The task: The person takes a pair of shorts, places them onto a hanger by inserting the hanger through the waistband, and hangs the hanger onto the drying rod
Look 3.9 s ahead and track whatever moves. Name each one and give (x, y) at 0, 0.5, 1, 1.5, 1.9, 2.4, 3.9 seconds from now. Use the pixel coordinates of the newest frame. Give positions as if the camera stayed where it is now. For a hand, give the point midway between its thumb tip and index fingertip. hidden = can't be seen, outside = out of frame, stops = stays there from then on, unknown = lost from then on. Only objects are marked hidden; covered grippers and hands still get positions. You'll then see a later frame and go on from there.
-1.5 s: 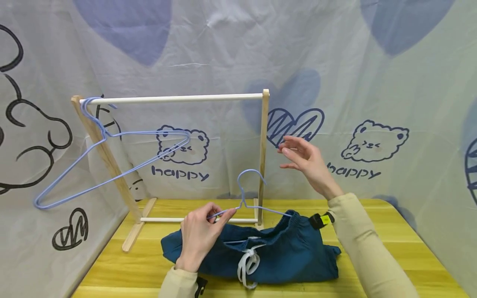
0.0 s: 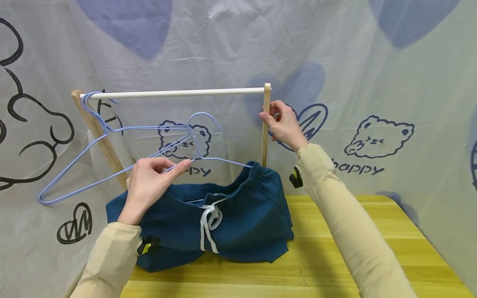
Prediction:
dark teal shorts: (210, 223) (188, 211) (171, 201) (175, 189) (186, 184) (196, 186) (200, 191)
light blue wire hanger: (198, 156) (172, 140) (152, 126) (159, 119) (170, 115) (182, 116) (191, 126)
left hand: (186, 168) (160, 153) (141, 141) (149, 133) (162, 127) (172, 128) (179, 136)

